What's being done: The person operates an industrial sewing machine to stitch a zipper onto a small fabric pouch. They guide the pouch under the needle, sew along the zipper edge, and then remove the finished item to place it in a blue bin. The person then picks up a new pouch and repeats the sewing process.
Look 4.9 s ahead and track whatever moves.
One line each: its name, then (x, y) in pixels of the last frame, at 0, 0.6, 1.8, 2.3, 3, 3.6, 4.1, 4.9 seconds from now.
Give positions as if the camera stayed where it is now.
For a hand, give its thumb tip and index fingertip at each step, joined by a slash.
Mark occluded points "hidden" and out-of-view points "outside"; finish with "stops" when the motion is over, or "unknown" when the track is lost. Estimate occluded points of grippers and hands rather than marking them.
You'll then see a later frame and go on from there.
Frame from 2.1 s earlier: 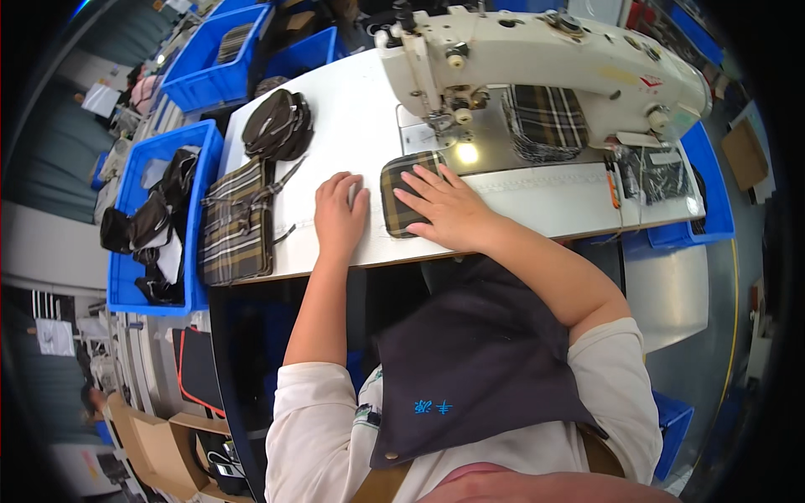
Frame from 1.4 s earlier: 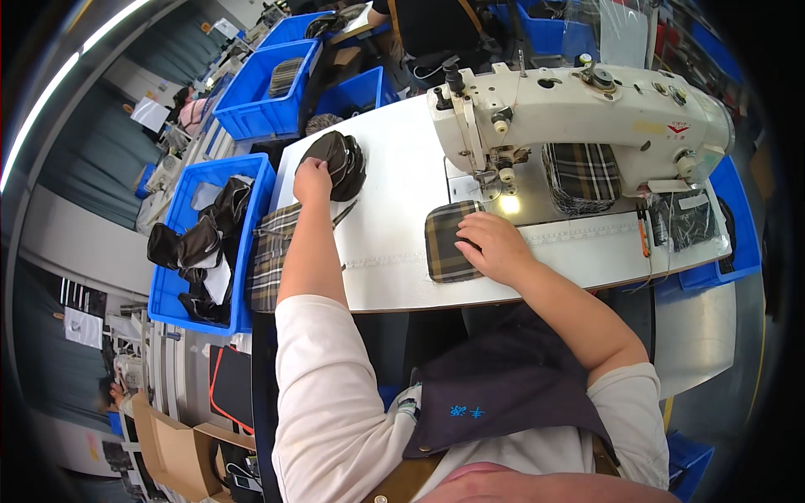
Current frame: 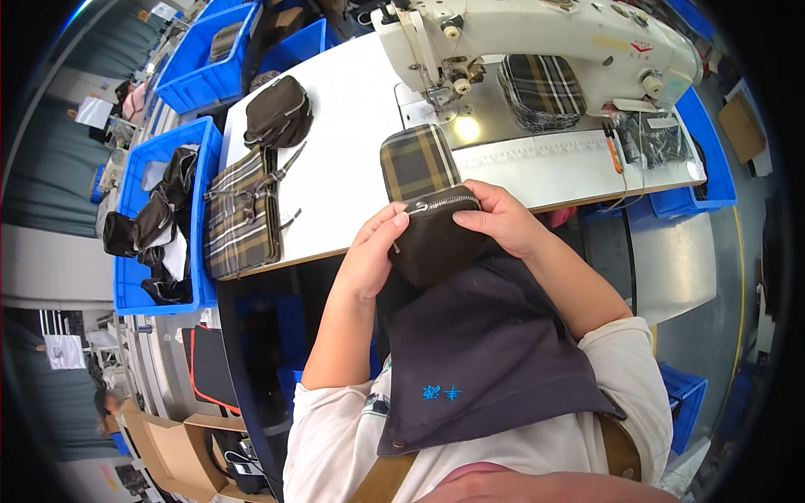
dark brown zippered pouch: (438, 236) (467, 245) (435, 223) (397, 191) (412, 147) (417, 144) stops
left hand: (402, 215)/(421, 209) (423, 235)/(424, 241) (416, 198)/(419, 196) (382, 161)/(388, 165) (422, 142)/(418, 140) (432, 142)/(424, 134) (426, 134)/(421, 126) (427, 134)/(420, 128)
right hand: (454, 213)/(437, 202) (454, 221)/(452, 228) (450, 237)/(460, 236) (445, 178)/(445, 158) (450, 177)/(454, 170) (459, 187)/(449, 171) (461, 189)/(451, 169) (464, 193)/(468, 184)

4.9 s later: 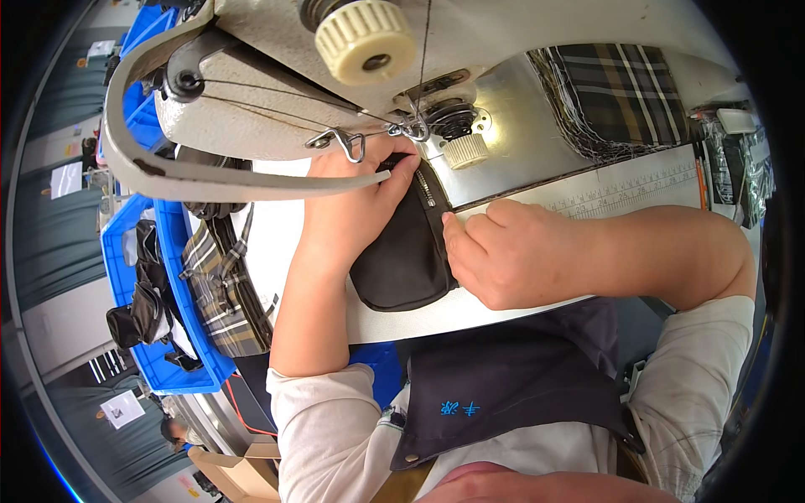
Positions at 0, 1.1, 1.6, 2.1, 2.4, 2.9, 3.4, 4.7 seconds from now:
dark brown zippered pouch: (401, 243) (400, 243) (400, 245) (387, 196) (387, 191) (376, 170) (378, 164) (371, 148)
left hand: (414, 165)/(401, 153) (412, 162)/(404, 155) (420, 166)/(400, 149) (381, 110)/(381, 100) (386, 98)/(382, 72) (420, 216)/(422, 157) (422, 208)/(428, 155) (424, 175)/(423, 151)
right hand: (483, 261)/(489, 249) (483, 266)/(465, 240) (484, 263)/(463, 235) (481, 198)/(450, 172) (486, 190)/(451, 164) (481, 204)/(474, 194) (486, 215)/(465, 196) (484, 194)/(457, 176)

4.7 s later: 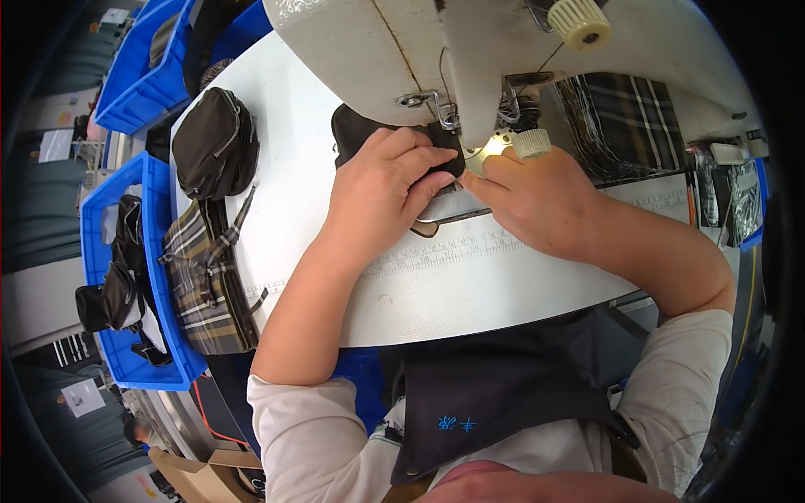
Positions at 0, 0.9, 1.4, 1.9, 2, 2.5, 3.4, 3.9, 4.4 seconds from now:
plaid fabric panel: hidden (432, 160) (440, 146) (453, 152) (452, 150) hidden hidden hidden hidden
dark brown zippered pouch: (394, 145) (379, 120) (386, 106) (384, 107) (383, 106) (379, 110) (379, 117) (378, 115) (394, 144)
left hand: (444, 178)/(445, 155) (432, 146)/(419, 135) (413, 147)/(421, 124) (433, 146)/(435, 125) (432, 148)/(433, 126) (430, 151)/(424, 130) (428, 155)/(441, 134) (435, 152)/(442, 132) (425, 163)/(434, 146)
right hand: (497, 203)/(474, 183) (482, 166)/(480, 152) (471, 143)/(480, 144) (468, 142)/(469, 136) (466, 144)/(468, 135) (462, 145)/(462, 138) (466, 155)/(461, 153) (470, 155)/(467, 151) (480, 203)/(473, 186)

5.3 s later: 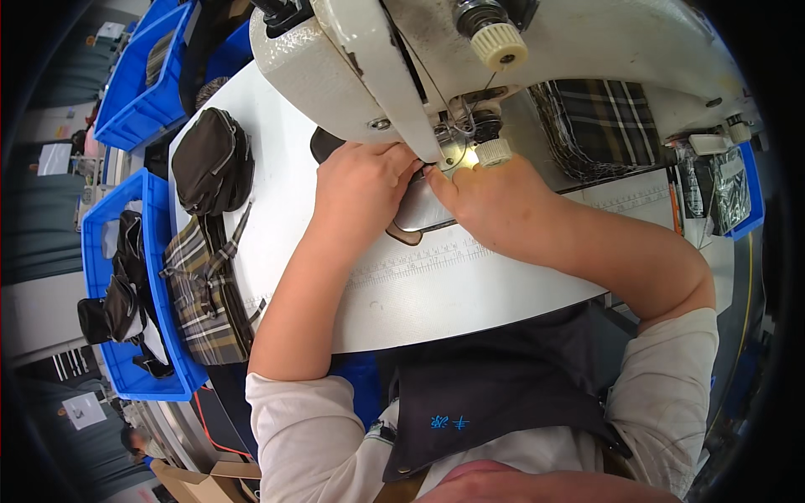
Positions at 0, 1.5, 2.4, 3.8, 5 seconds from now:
dark brown zippered pouch: (362, 153) (363, 156) (369, 178) (373, 188) (375, 194)
left hand: (410, 164)/(416, 151) (410, 159)/(412, 148) (400, 211)/(405, 168) (402, 159)/(406, 149) (404, 181)/(423, 162)
right hand: (470, 202)/(440, 174) (472, 198)/(433, 170) (466, 206)/(449, 188) (462, 220)/(455, 202) (462, 220)/(451, 198)

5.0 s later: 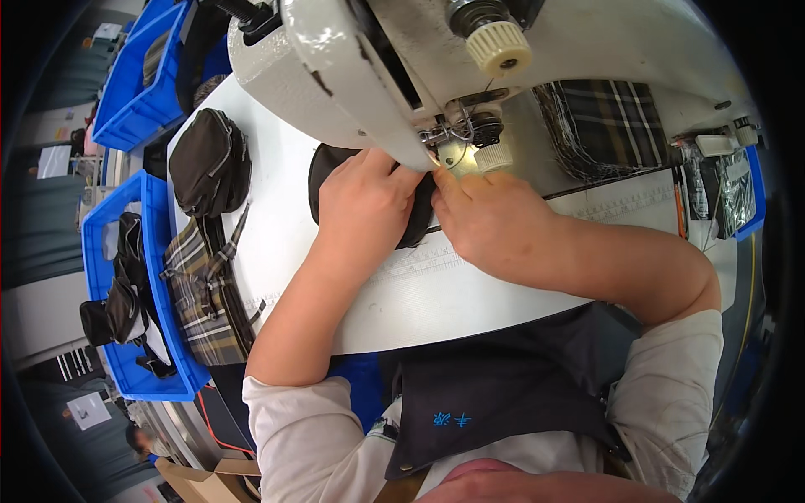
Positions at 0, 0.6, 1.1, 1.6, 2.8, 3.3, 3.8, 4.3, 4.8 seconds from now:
dark brown zippered pouch: (372, 194) (375, 195) (372, 190) (375, 189) (373, 186) (373, 184) (367, 167) stops
left hand: (403, 180)/(421, 161) (416, 239)/(426, 175) (408, 212)/(425, 178) (408, 209)/(435, 174) (421, 205)/(435, 178) (428, 205)/(438, 172) (410, 188)/(424, 158) (411, 177)/(417, 154) (416, 176)/(420, 157)
right hand: (462, 220)/(451, 198) (473, 227)/(467, 213) (467, 244)/(451, 213) (470, 241)/(454, 211) (475, 235)/(459, 206) (473, 240)/(458, 207) (467, 225)/(451, 196) (465, 229)/(449, 200) (459, 237)/(440, 206)

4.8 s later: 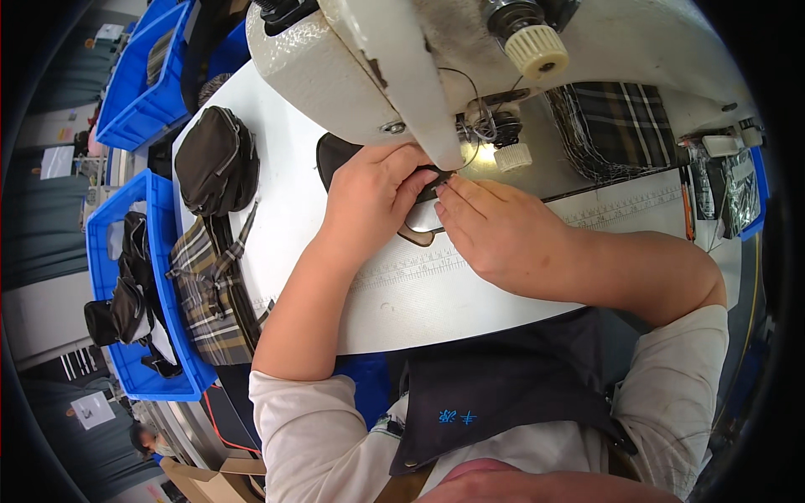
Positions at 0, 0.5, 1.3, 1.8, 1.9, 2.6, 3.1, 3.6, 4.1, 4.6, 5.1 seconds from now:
dark brown zippered pouch: (377, 169) (378, 164) (374, 153) (380, 163) (377, 160) (372, 144) (373, 155) (373, 165) (368, 159) (365, 150) (370, 156)
left hand: (427, 174)/(432, 155) (429, 175)/(434, 157) (427, 162)/(434, 146) (419, 180)/(408, 164) (415, 182)/(402, 172) (434, 160)/(424, 145) (427, 160)/(425, 140) (418, 161)/(414, 141) (419, 160)/(418, 135) (425, 163)/(426, 140) (418, 155)/(421, 143)
right hand: (471, 236)/(452, 205) (468, 231)/(454, 201) (466, 214)/(448, 186) (473, 219)/(442, 191) (466, 214)/(443, 190) (456, 158)/(461, 155) (448, 165)/(447, 157) (449, 158)/(447, 151) (446, 155)/(433, 139) (454, 161)/(444, 153) (473, 193)/(453, 169)

